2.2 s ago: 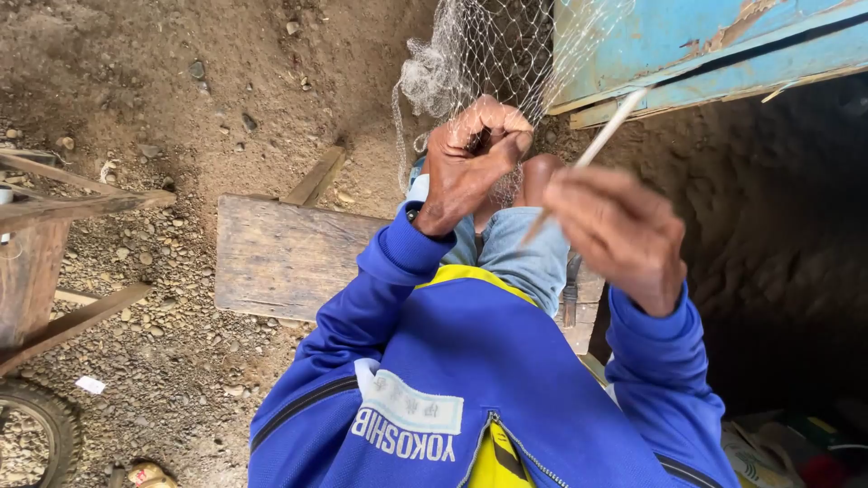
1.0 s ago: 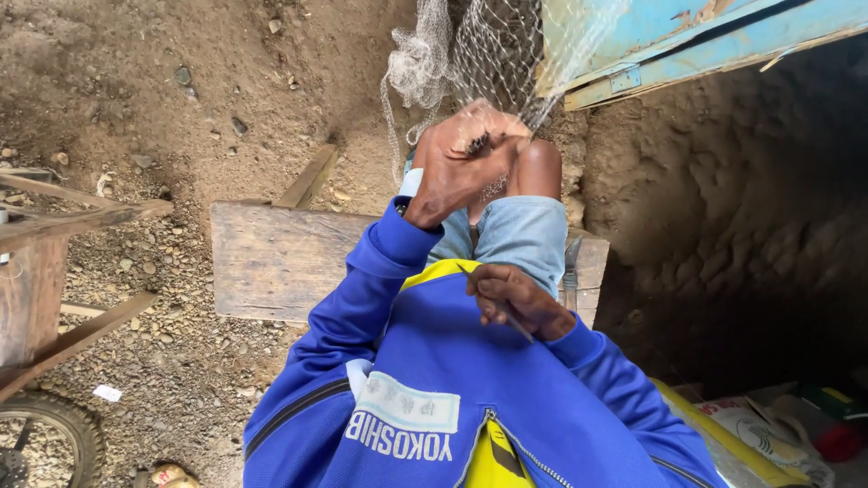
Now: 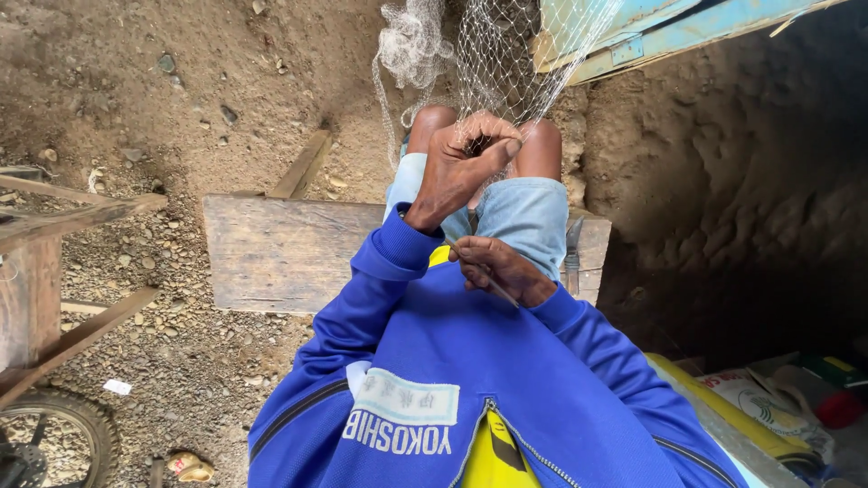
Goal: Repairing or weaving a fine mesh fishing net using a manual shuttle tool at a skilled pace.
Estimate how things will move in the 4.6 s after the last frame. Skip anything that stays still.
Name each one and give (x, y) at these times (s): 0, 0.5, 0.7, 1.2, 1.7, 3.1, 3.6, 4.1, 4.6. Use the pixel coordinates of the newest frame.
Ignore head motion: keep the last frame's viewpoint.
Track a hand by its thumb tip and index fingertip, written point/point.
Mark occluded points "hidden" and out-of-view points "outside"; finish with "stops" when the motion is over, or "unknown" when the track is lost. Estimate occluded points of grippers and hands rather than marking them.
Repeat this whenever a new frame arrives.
wooden netting shuttle: (490, 282) (488, 279) (497, 279) (561, 283) (563, 280) (551, 328) (401, 338) (715, 43) (558, 110)
white mesh fishing net: (481, 60) (475, 59) (473, 55) (468, 56) (474, 56) (455, 51) (465, 53) (456, 46) (450, 45)
left hand: (518, 146)/(521, 139) (506, 136)/(508, 139) (506, 126)/(508, 132) (501, 123)/(502, 132) (511, 128)/(511, 128) (493, 138)/(482, 146) (494, 157)/(497, 154) (493, 143)/(498, 156) (497, 149)/(488, 135)
right hand: (461, 251)/(451, 254) (462, 251)/(453, 255) (469, 251)/(459, 255) (544, 259)/(536, 259) (552, 261)/(539, 254) (514, 321)/(497, 303) (366, 339)/(338, 319) (687, 36)/(672, 49) (538, 109)/(530, 105)

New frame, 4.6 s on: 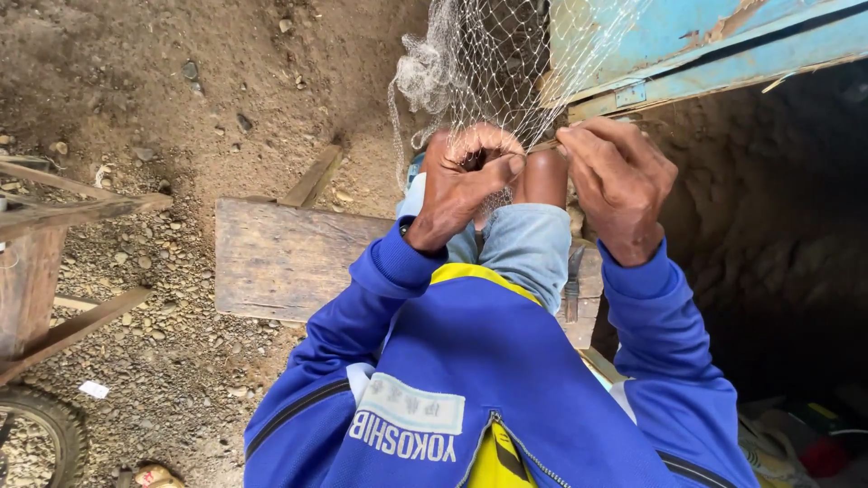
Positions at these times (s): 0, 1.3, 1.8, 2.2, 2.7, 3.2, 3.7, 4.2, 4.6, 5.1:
wooden netting shuttle: (583, 138) (502, 332) (609, 213) (528, 208) (540, 165) (810, 98) (669, 231) (548, 346) (569, 160) (582, 192)
left hand: (524, 169)/(514, 156) (530, 147)/(525, 146) (506, 126)/(513, 112) (513, 143)/(525, 126) (532, 165)/(537, 150) (505, 155)/(512, 147) (517, 157)/(516, 147) (511, 134)/(517, 131) (496, 141)/(510, 126) (510, 137)/(519, 131)
right hand: (565, 136)/(558, 132) (483, 311)/(473, 316) (605, 191)/(611, 187) (524, 186)/(525, 179) (547, 144)/(558, 141) outside unknown

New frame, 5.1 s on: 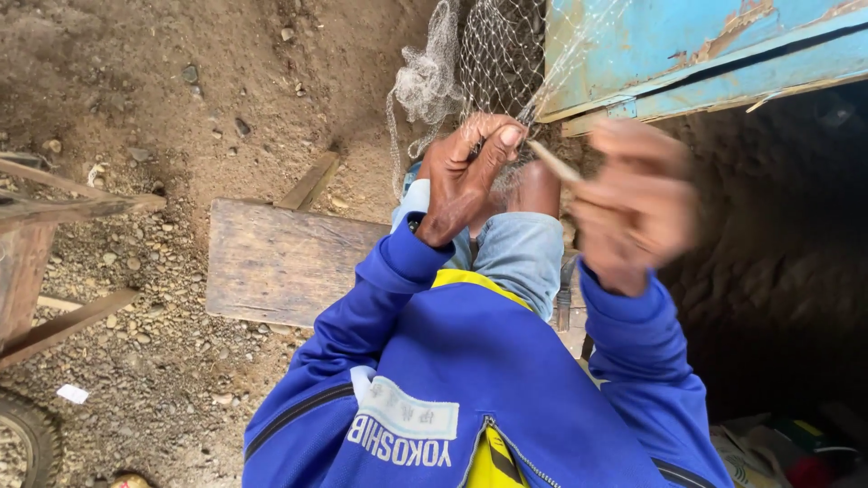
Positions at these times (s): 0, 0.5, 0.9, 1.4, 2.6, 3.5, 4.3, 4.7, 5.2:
wooden netting shuttle: (583, 187) (598, 187) (597, 165) (606, 136) (754, 199) (780, 189) (738, 98) (772, 217) (626, 369)
white mesh fishing net: (491, 70) (491, 72) (488, 71) (484, 72) (479, 76) (485, 87) (492, 100) (465, 80) (487, 77)
left hand: (514, 136)/(523, 130) (541, 176)/(522, 135) (531, 163)/(513, 130) (517, 148)/(519, 133) (500, 152)/(508, 155) (513, 168)/(518, 166) (512, 179)/(517, 181) (479, 137)/(487, 135) (511, 164)/(505, 154)
right hand: (604, 195)/(608, 187) (540, 184)/(568, 166) (557, 153)/(557, 156) (580, 121)/(571, 120) (718, 203)/(691, 213) (850, 119)/(830, 111) (791, 16)/(792, 49) (786, 168)/(785, 191) (612, 381)/(584, 372)

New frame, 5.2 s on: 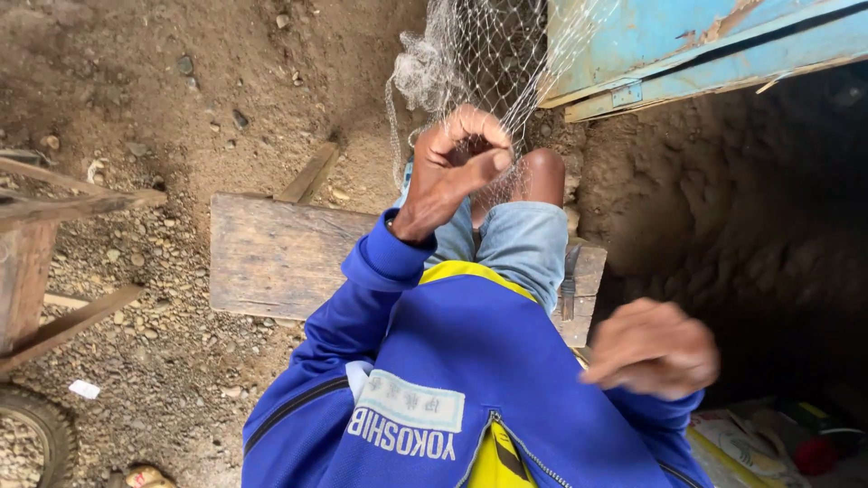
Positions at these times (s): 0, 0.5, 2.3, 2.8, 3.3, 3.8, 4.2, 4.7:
wooden netting shuttle: (631, 363) (492, 320) (729, 394) (800, 321) (837, 282) (616, 176) (649, 127) (794, 259)
white mesh fishing net: (484, 65) (485, 69) (480, 70) (483, 68) (472, 61) (426, 27) (425, 22) (435, 30)
left hand: (510, 155)/(504, 145) (494, 149)/(511, 162) (516, 158)/(528, 150) (513, 150)/(518, 130) (490, 135)/(493, 122) (422, 108)/(439, 100) (410, 103)/(437, 96) (427, 83)/(447, 78)
right hand: (616, 375)/(587, 366) (451, 345)/(443, 297) (802, 404)/(778, 395) unknown

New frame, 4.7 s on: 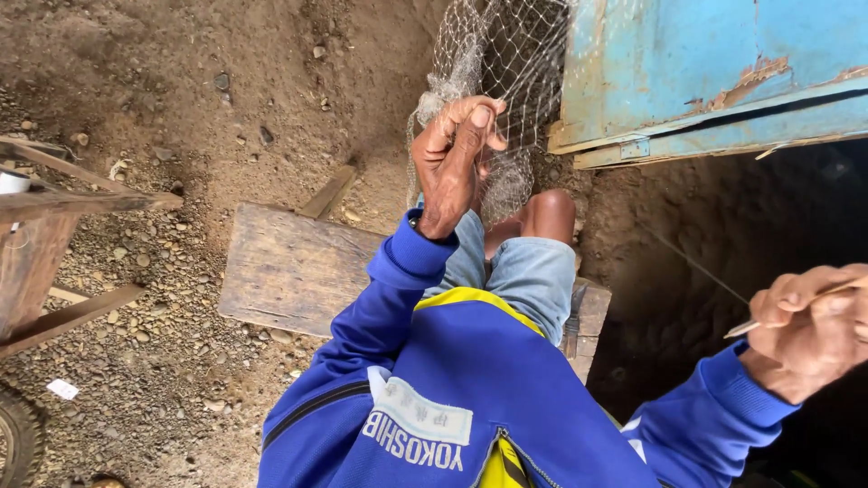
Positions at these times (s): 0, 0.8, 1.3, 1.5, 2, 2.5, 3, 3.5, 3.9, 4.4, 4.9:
wooden netting shuttle: (800, 304) (681, 280) (675, 280) (673, 270) (681, 153) (645, 134) (643, 116) (656, 87) (579, 126) (804, 335) (582, 323)
white mesh fishing net: (495, 68) (515, 77) (521, 84) (521, 83) (507, 67) (513, 66) (509, 69) (511, 75) (507, 77) (508, 84) (533, 114)
left hand: (482, 112)/(499, 110) (494, 124)/(510, 118) (495, 125)/(510, 131) (493, 128)/(509, 132) (469, 124)/(483, 121) (471, 129)/(485, 130) (476, 128)/(492, 130) (479, 131)/(493, 135) (480, 127)/(494, 128) (489, 138)/(503, 135) (512, 164)/(525, 168)
right hand: (833, 299)/(836, 276) (694, 262)/(692, 258) (688, 256)/(686, 254) (683, 252)/(683, 243) (662, 148)/(667, 146) (621, 126)/(616, 122) (618, 109)/(608, 106) (613, 101)/(608, 101) (536, 186)/(534, 181) (792, 342)/(790, 336) (570, 314)/(564, 295)

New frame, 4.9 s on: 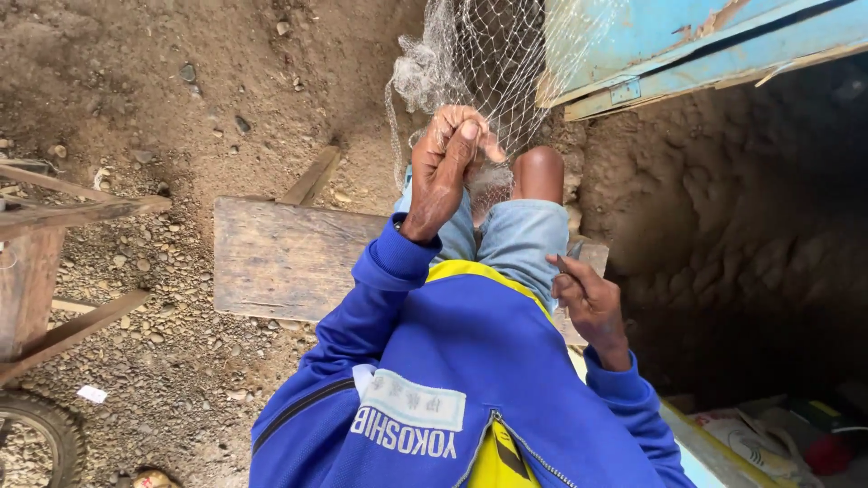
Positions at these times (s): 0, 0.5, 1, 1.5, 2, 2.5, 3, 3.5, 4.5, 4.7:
wooden netting shuttle: (570, 287) (570, 300) (536, 322) (465, 355) (519, 244) (575, 130) (539, 134) (521, 313) (507, 300) (499, 296)
white mesh fishing net: (484, 70) (489, 78) (488, 78) (491, 75) (478, 67) (482, 58) (486, 60) (487, 53) (503, 77) (501, 83)
left hand: (469, 129)/(483, 132) (506, 165)/(508, 145) (515, 170)/(514, 159) (520, 176)/(518, 166) (512, 149)/(507, 144) (513, 145)/(516, 143) (520, 151)/(525, 144) (523, 133)/(518, 135) (521, 157)/(523, 161) (524, 162)/(523, 167)
right hand: (557, 280)/(549, 260) (546, 284)/(539, 267) (504, 315)/(489, 297) (430, 360)/(407, 338) (539, 216)/(527, 193) (555, 131)/(550, 123) (529, 142)/(532, 127) (520, 306)/(504, 299) (487, 273)/(476, 274) (480, 271)/(469, 271)

